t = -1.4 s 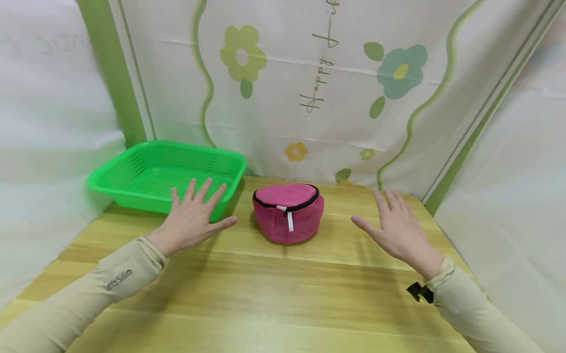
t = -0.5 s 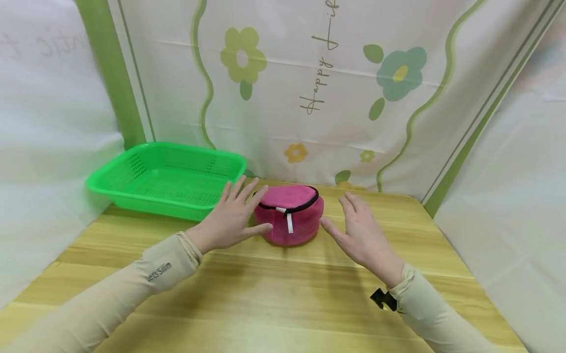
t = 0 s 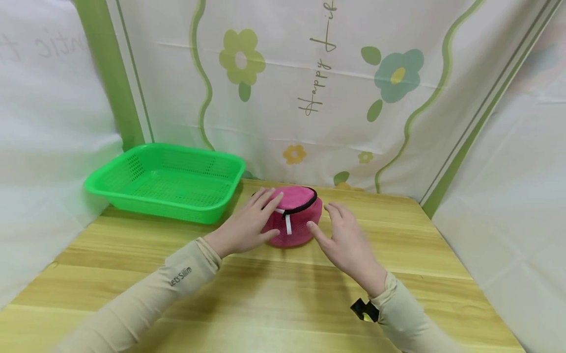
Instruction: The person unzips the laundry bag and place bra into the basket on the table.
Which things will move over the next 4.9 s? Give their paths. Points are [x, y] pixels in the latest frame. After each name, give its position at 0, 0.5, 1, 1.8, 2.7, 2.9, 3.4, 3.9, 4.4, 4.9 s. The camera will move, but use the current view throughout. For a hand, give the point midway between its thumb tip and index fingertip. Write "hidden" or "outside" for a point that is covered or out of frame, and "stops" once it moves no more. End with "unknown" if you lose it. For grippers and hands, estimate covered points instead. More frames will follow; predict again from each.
left hand: [280, 215] [281, 215] [285, 214] [292, 213] [299, 219] [298, 218] [298, 219] [299, 220] stops
right hand: [318, 216] [309, 221] [299, 224] [300, 224] [310, 231] [310, 231] [309, 229] [310, 233] stops

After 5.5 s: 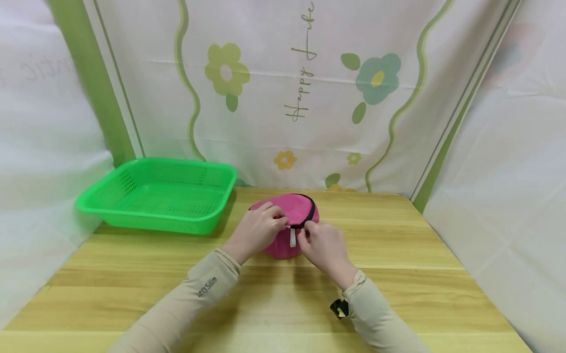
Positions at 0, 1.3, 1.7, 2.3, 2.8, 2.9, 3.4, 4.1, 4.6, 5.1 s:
pink mesh laundry bag: [285, 225] [288, 229] [288, 229] [288, 230] [288, 232] [288, 232] [290, 233] [290, 236] stops
left hand: [286, 227] [290, 230] [289, 229] [290, 231] [285, 230] [284, 230] [296, 235] [297, 239] [290, 242] [286, 247]
right hand: [305, 238] [300, 244] [301, 242] [304, 244] [309, 244] [310, 243] [307, 245] [309, 247] [301, 250] [298, 255]

